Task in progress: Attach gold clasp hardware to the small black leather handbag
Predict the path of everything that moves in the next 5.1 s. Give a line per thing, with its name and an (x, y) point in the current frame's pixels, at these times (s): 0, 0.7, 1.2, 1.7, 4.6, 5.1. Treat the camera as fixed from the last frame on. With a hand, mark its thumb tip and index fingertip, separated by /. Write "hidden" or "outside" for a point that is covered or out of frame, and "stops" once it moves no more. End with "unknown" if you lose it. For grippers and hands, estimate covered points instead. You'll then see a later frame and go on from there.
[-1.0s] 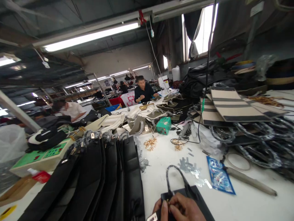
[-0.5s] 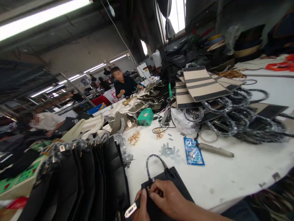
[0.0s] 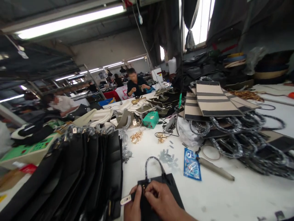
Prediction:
small black leather handbag: (160, 198) (153, 199) (155, 201) (157, 203) hidden (152, 194)
gold metal strap loop: (143, 187) (142, 195) (143, 196) (143, 198) hidden hidden
left hand: (141, 185)/(143, 188) (137, 190)/(145, 194) unknown
right hand: (148, 194)/(148, 197) (139, 146)/(139, 144) (139, 141)/(141, 141) (136, 144)/(139, 145) unknown

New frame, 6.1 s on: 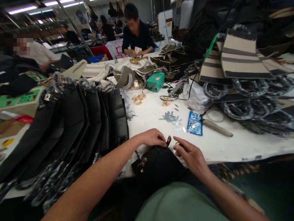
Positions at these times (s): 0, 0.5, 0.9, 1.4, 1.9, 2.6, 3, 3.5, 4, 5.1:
gold metal strap loop: (176, 144) (166, 148) hidden hidden hidden (162, 145) hidden hidden hidden (162, 146)
left hand: (166, 148)/(166, 146) (166, 145)/(166, 145) (165, 145)/(165, 145) (165, 144)/(165, 144) (167, 143)/(165, 143) (164, 143)/(165, 143) (162, 141)/(166, 139) (163, 141)/(166, 140) (162, 141)/(165, 139) (165, 141)/(167, 138)
right hand: (176, 146)/(174, 138) (168, 151)/(164, 146) (168, 151)/(163, 145) (165, 149)/(161, 145) (167, 147)/(163, 143) (164, 148)/(160, 145) (163, 148)/(158, 147) (163, 148)/(161, 147) (162, 147)/(159, 145) (165, 149)/(167, 150)

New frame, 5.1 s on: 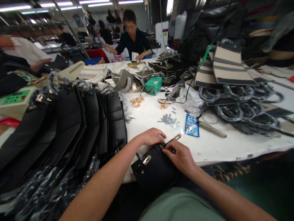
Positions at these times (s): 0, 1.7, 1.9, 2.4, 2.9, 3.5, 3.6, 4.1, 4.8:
small black leather handbag: (156, 170) (161, 154) (159, 152) (151, 138) (152, 138) (158, 153) (159, 152) stops
gold metal strap loop: (142, 171) hidden hidden hidden (138, 136) (139, 135) (139, 135) (142, 134) (142, 134)
gold metal strap loop: (162, 147) hidden hidden (159, 128) (159, 126) (161, 128) stops
left hand: (164, 142)/(166, 139) (139, 133)/(137, 131) (138, 133)/(137, 131) (136, 135)/(138, 134) (131, 135)/(136, 134) (130, 135)/(136, 132) (131, 134)/(136, 132) (136, 133)/(138, 132) (137, 134)/(140, 132)
right hand: (165, 150)/(167, 151) (164, 126)/(165, 128) (162, 128)/(162, 128) unknown

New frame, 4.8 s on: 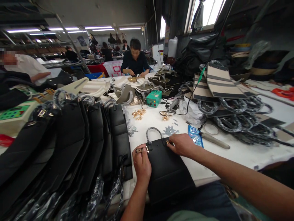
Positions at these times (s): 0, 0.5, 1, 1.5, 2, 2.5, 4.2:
small black leather handbag: (168, 169) (164, 171) (162, 176) (168, 178) (175, 183) (175, 192) (164, 168)
gold metal strap loop: (147, 149) (147, 150) (146, 151) (146, 151) (147, 161) (148, 167) hidden
gold metal strap loop: (168, 142) (168, 142) (169, 142) (169, 142) (172, 146) (178, 151) hidden
left hand: (143, 149)/(146, 146) (142, 151)/(146, 149) (142, 151)/(146, 149) (138, 152)/(144, 150) (141, 167)/(145, 160) (142, 179)/(145, 168) (172, 174)/(173, 172)

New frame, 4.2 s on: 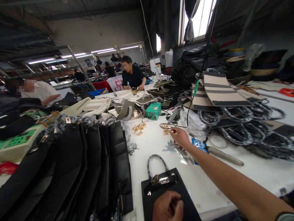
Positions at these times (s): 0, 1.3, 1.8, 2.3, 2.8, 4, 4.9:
small black leather handbag: (168, 196) (174, 214) (174, 214) (174, 214) (174, 214) (168, 212) (167, 210)
small gold pronged clasp: (170, 130) (172, 189) (172, 190) (174, 192) (174, 192) (177, 194) (169, 183)
left hand: (179, 204)/(180, 201) (174, 192)/(173, 186) (173, 193)/(172, 187) (174, 195)/(174, 188) (175, 195)/(175, 191) unknown
right hand: (171, 132)/(171, 131) (177, 192)/(177, 193) (177, 195)/(177, 200) (178, 192)/(177, 197) (177, 187)/(179, 198) (179, 198)/(179, 196) (171, 186)/(168, 184)

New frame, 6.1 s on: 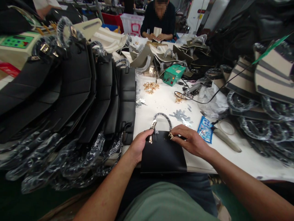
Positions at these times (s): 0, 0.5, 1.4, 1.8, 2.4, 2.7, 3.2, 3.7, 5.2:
small gold pronged clasp: (170, 136) (167, 138) (166, 137) (165, 138) (165, 139) (164, 140) (163, 139) (164, 140) hidden
right hand: (173, 139)/(168, 137) (169, 141)/(166, 139) (169, 139)/(166, 140) (167, 140)/(166, 141) (165, 142)/(165, 140) (164, 143)/(165, 141) (164, 143)/(165, 142) (164, 143)/(164, 141) (164, 141)/(162, 141)

